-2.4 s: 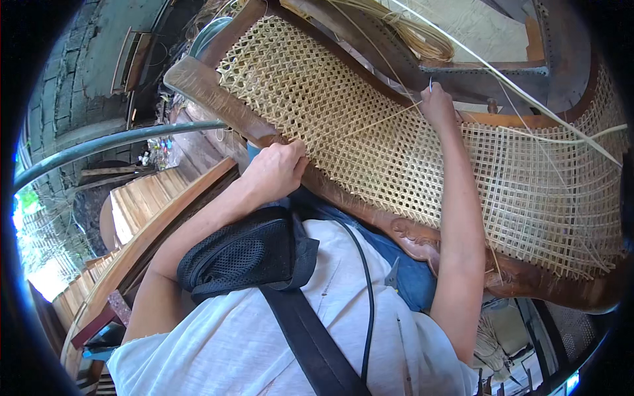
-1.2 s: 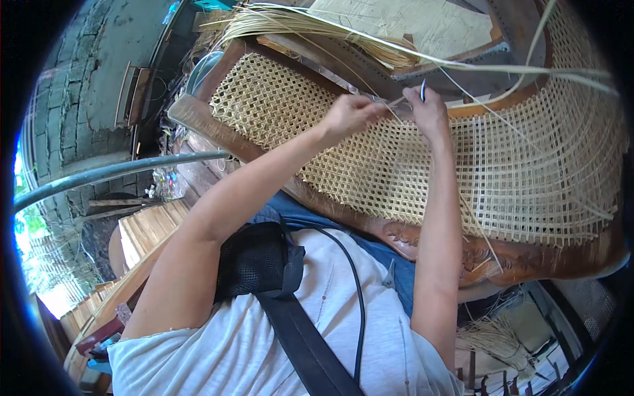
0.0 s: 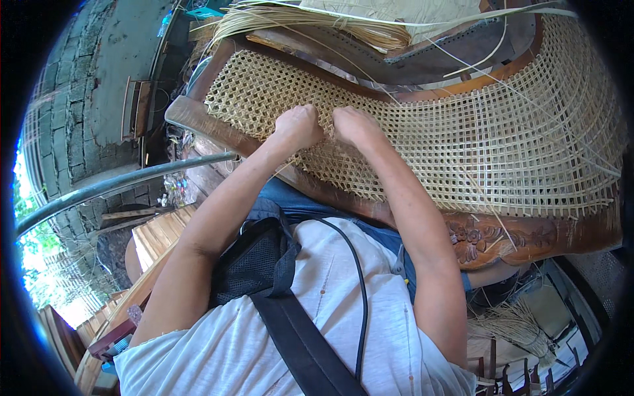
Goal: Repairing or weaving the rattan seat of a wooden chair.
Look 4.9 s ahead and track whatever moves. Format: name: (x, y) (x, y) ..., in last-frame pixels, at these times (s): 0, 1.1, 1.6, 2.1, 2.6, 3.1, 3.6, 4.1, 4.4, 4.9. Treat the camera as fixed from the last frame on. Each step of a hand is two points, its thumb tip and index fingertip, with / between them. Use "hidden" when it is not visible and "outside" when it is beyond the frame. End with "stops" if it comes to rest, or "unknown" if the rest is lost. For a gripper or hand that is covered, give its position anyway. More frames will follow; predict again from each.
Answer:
thin rattan weaving strand: hidden (392, 97) (339, 132) hidden hidden hidden (359, 120) (389, 100) (348, 118) hidden
small pointed steel knife: hidden (396, 89) (345, 132) (342, 132) (338, 131) (356, 118) (376, 104) (397, 89) (362, 123) hidden
left hand: (317, 128)/(310, 126) (375, 108)/(375, 101) (331, 124)/(322, 121) (326, 128)/(315, 123) (332, 126)/(318, 119) (328, 127)/(314, 122) (338, 135)/(324, 132) (377, 103)/(371, 104) (351, 115)/(336, 115) (336, 120)/(325, 116)
right hand: (343, 124)/(339, 124) (412, 92)/(419, 91) (362, 131)/(359, 132) (347, 122)/(345, 121) (347, 127)/(347, 119) (348, 125)/(347, 119) (385, 107)/(385, 105) (405, 93)/(416, 92) (368, 126)/(371, 124) (358, 120)/(353, 116)

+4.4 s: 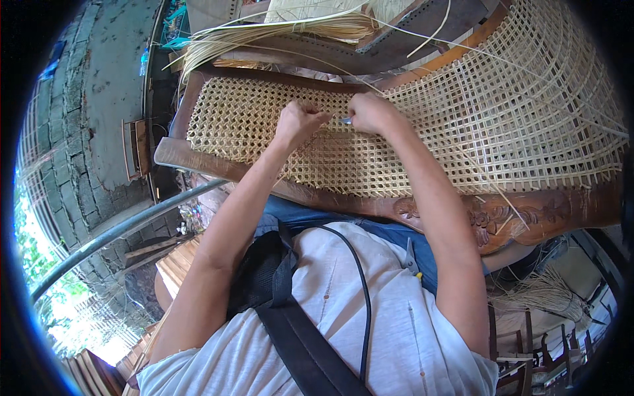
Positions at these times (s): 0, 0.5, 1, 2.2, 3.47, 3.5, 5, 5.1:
thin rattan weaving strand: (331, 119) hidden hidden (362, 87) hidden hidden (362, 94) (367, 90)
small pointed steel knife: (347, 121) hidden hidden (368, 80) hidden hidden (372, 80) (374, 78)
left hand: (332, 115)/(320, 119) (320, 123)/(309, 122) (330, 126)/(317, 122) (352, 94)/(353, 99) (331, 125)/(317, 120) (331, 124)/(317, 120) (348, 110)/(342, 105) (357, 98)/(355, 101)
right hand: (354, 122)/(357, 119) (342, 119)/(337, 115) (345, 122)/(343, 113) (378, 83)/(391, 79) (348, 116)/(346, 108) (347, 116)/(345, 108) (385, 87)/(390, 81) (383, 84)/(390, 81)

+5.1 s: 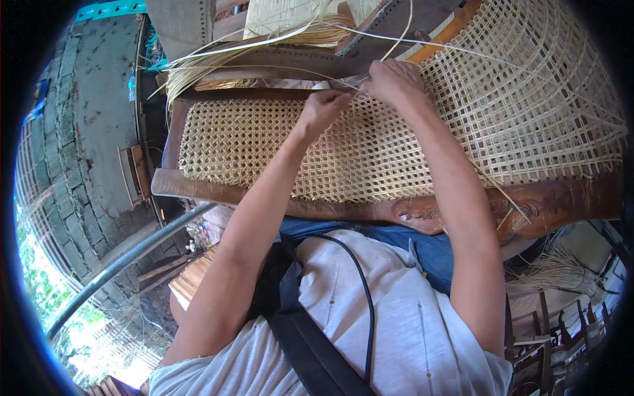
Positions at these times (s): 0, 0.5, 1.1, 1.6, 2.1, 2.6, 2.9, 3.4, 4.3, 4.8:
thin rattan weaving strand: (356, 93) (333, 122) hidden hidden (357, 95) (337, 120) hidden hidden hidden hidden
small pointed steel knife: (362, 80) (342, 123) hidden hidden (361, 81) (345, 117) hidden hidden hidden hidden
left hand: (347, 102)/(346, 106) (325, 119)/(314, 125) (325, 120)/(310, 119) (336, 125)/(319, 124) (347, 107)/(332, 106) (331, 117)/(321, 123) (329, 118)/(321, 122) (352, 124)/(329, 121) (340, 112)/(334, 116) (348, 119)/(342, 112)
right hand: (371, 86)/(378, 81) (353, 113)/(350, 111) (344, 114)/(340, 106) (347, 114)/(346, 107) (372, 86)/(378, 82) (357, 106)/(353, 104) (343, 110)/(339, 105) (349, 104)/(350, 93) (352, 102)/(347, 97) (356, 101)/(356, 95)

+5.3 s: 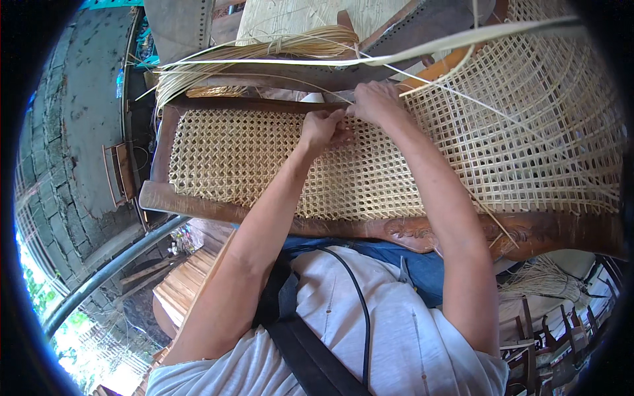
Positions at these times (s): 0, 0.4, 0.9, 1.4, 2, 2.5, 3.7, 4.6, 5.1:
small pointed steel knife: (347, 96) (348, 96) (350, 95) (352, 95) (335, 96) (337, 97) (341, 96) (361, 111) (360, 109)
left hand: (341, 110)/(344, 120) (338, 118)/(334, 130) (345, 125)/(338, 126) (349, 111)/(352, 118) (342, 113)/(347, 125) (345, 113)/(347, 115) (353, 121)/(350, 116) (355, 112)/(349, 111) (354, 116)/(351, 112)
right hand: (358, 107)/(364, 100) (352, 111)/(346, 108) (354, 111)/(355, 102) (357, 106)/(370, 97) (356, 101)/(351, 97) (356, 107)/(359, 104) (361, 103)/(362, 97) (375, 121)/(368, 114) (368, 122)/(366, 115)

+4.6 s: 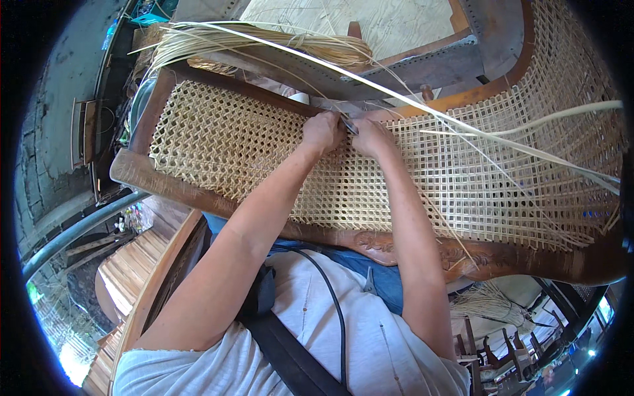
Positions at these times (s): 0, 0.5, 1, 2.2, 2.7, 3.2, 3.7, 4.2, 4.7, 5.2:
small pointed steel knife: (350, 125) (348, 122) (346, 118) (298, 200) (247, 199) (247, 196) (249, 194) (250, 194) (312, 217) (377, 266)
yellow-handled pliers: (369, 285) (369, 285) (369, 285) (367, 312) (303, 244) (281, 229) (281, 231) (280, 232) (369, 271) (380, 281)
left hand: (342, 124)/(336, 122) (341, 128)/(338, 123) (338, 125)/(336, 119) (287, 214)/(286, 202) (248, 210)/(236, 207) (246, 208)/(236, 208) (246, 207)/(237, 205) (247, 208)/(237, 205) (320, 237)/(301, 223) (361, 276)/(373, 266)
right hand: (361, 138)/(355, 129) (354, 137)/(351, 129) (351, 133)/(346, 125) (360, 292)/(373, 273) (287, 235)/(282, 225) (267, 226)/(265, 214) (267, 225)/(262, 212) (268, 225)/(264, 214) (367, 273)/(368, 261) (386, 261)/(389, 255)

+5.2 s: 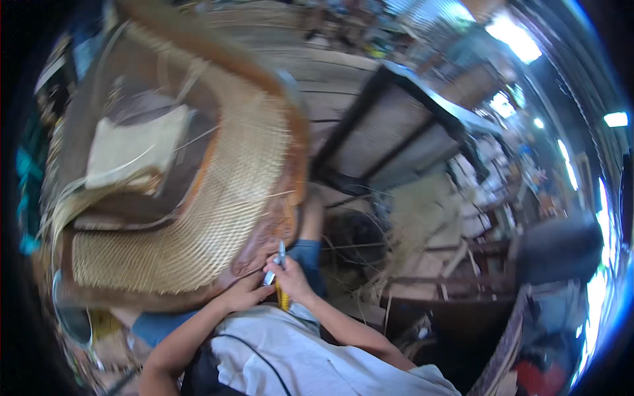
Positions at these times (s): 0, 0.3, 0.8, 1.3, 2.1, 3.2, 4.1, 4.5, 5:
small pointed steel knife: (271, 273) (284, 286) (284, 295) hidden hidden hidden hidden hidden hidden
yellow-handled pliers: (282, 277) (291, 278) (285, 282) (263, 302) (268, 305) (170, 261) (77, 270) (78, 270) (78, 264)
left hand: (268, 288)/(273, 279) (232, 293)/(229, 293) (227, 306)/(227, 302) (229, 306)/(230, 300) (238, 309)/(242, 301) (191, 266)/(189, 269) (92, 260)/(92, 267) (93, 260)/(92, 265) (95, 255)/(92, 261)
right hand: (269, 262)/(270, 260) (275, 262)/(274, 266) (268, 272)/(271, 278) (270, 312)/(271, 305) (271, 311)/(274, 303) (217, 226)/(209, 223) (159, 288)/(160, 288) (159, 285)/(163, 285) (156, 284)/(160, 279)

